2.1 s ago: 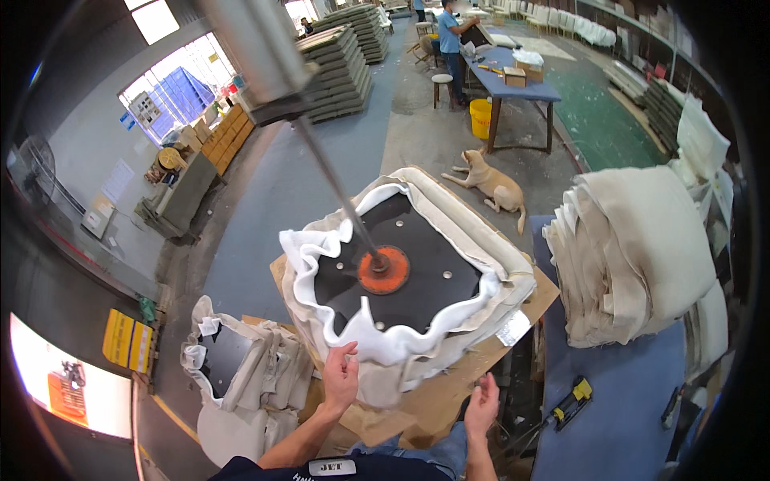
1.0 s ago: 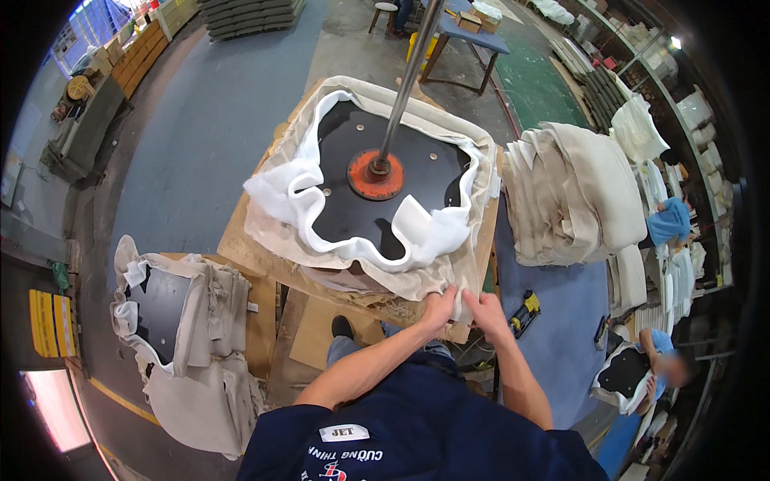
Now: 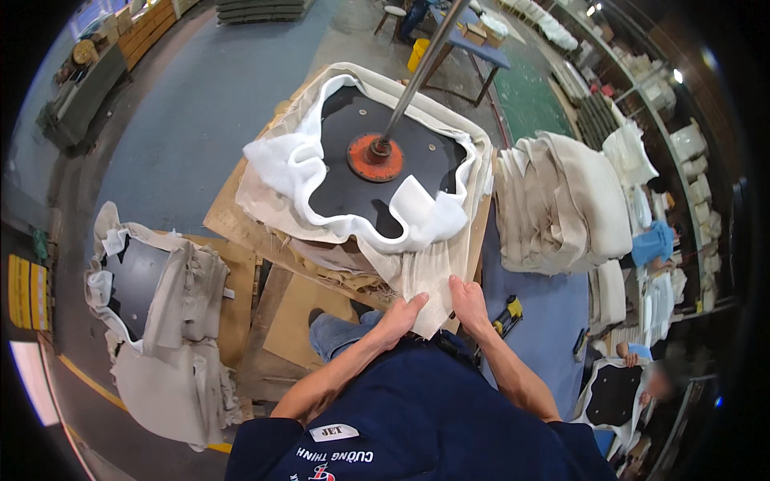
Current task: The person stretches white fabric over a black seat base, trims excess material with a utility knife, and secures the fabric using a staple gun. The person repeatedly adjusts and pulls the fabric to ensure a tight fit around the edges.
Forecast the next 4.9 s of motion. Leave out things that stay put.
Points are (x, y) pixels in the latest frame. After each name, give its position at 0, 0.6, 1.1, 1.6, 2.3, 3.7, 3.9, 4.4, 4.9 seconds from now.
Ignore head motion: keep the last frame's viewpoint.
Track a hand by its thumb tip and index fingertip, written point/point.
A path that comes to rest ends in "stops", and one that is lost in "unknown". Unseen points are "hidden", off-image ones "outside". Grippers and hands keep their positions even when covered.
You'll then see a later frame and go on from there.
black seat base with white padding and beige fabric cover: (375, 178) (382, 179) (386, 179) (404, 177) (398, 177) (375, 172) (376, 180) (370, 175) (373, 174)
left hand: (426, 297)/(432, 294) (419, 286)/(422, 294) (402, 288)/(398, 305) (415, 298)/(418, 304) (395, 288)/(404, 308) (258, 232)/(240, 226) (280, 238)/(266, 236) (296, 257)/(307, 272) (298, 241)/(303, 256)
right hand: (452, 278)/(443, 297) (442, 311)/(433, 317) (431, 296)/(413, 306) (460, 302)/(446, 318) (462, 307)/(462, 334) (512, 244)/(501, 252) (469, 285)/(447, 296) (316, 271)/(306, 288) (307, 267)/(315, 297)

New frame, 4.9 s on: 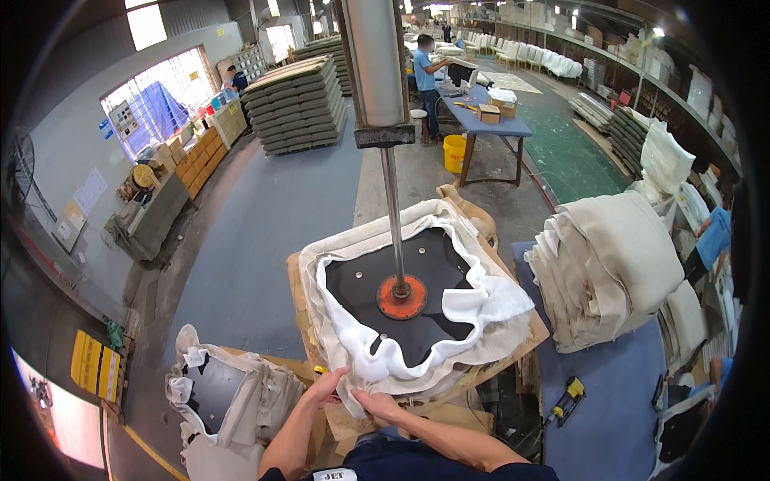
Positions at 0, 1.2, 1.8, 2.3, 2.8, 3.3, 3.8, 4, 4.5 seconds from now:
black seat base with white padding and beige fabric cover: (403, 307) (402, 312) (398, 309) (393, 310) (387, 309) (390, 309) (398, 311) stops
left hand: (347, 369)/(353, 379) (345, 362)/(344, 379) (346, 394)/(355, 408) (331, 400)/(337, 416) (314, 396)/(320, 417) (314, 395)/(323, 414) (302, 394)/(302, 415) (296, 403)/(290, 412) (392, 386)/(394, 378)
right hand: (351, 389)/(364, 411) (364, 398)/(371, 403) (347, 396)/(349, 410) (387, 380)/(373, 383) (382, 391)/(374, 406) (404, 376)/(400, 379) (395, 390)/(390, 410) (412, 399)/(418, 389) (410, 386)/(407, 380)

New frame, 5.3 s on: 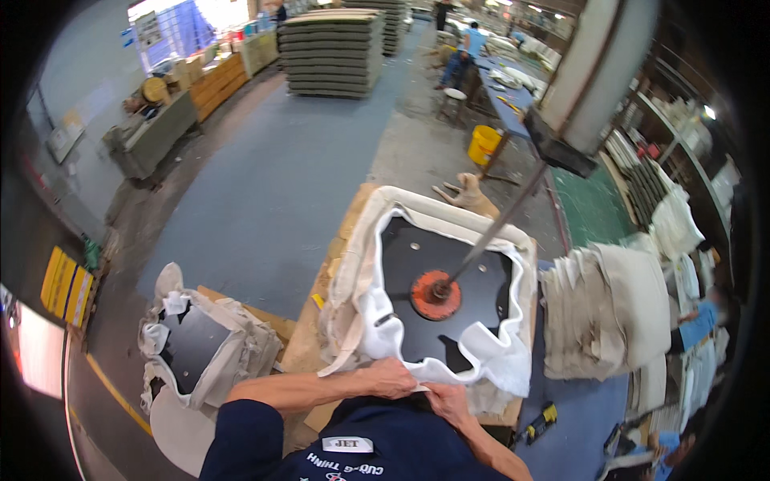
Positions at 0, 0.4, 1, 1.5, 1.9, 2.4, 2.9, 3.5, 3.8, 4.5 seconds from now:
left hand: (408, 393)/(399, 386) (406, 398)/(396, 391) (417, 391)/(409, 385) (411, 397)/(403, 393) (413, 396)/(405, 392) (411, 404)/(402, 397) (408, 400)/(399, 395) (405, 402)/(399, 395) (404, 399)/(395, 394) (364, 371)/(364, 391)
right hand: (427, 393)/(422, 385) (433, 397)/(427, 386) (433, 390)/(430, 384) (443, 401)/(438, 392) (451, 401)/(448, 392) (470, 412)/(447, 420) (464, 396)/(460, 396) (473, 410)/(457, 411) (472, 398)/(463, 397) (469, 398)/(463, 393)

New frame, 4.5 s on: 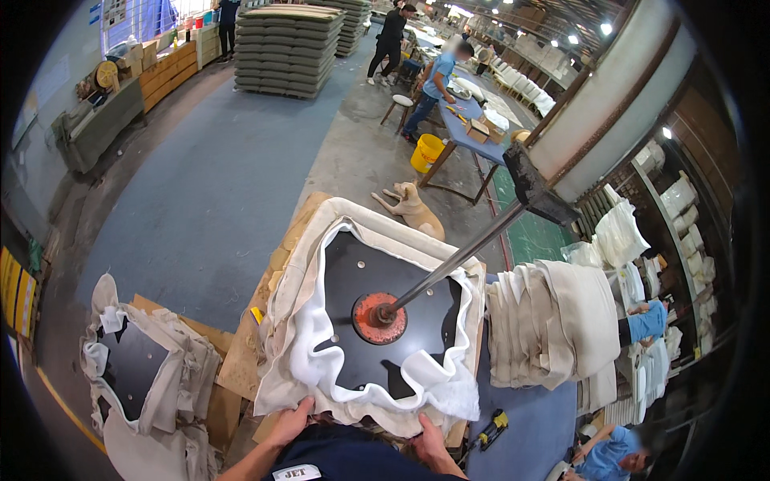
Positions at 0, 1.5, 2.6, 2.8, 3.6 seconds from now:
left hand: (310, 396)/(312, 414) (319, 406)/(320, 417) (331, 411)/(323, 432) (328, 408)/(327, 431) (318, 414)/(313, 436)
right hand: (420, 414)/(413, 409) (399, 417)/(390, 421) (378, 426)/(382, 436) (369, 422)/(368, 432) (381, 420)/(374, 436)

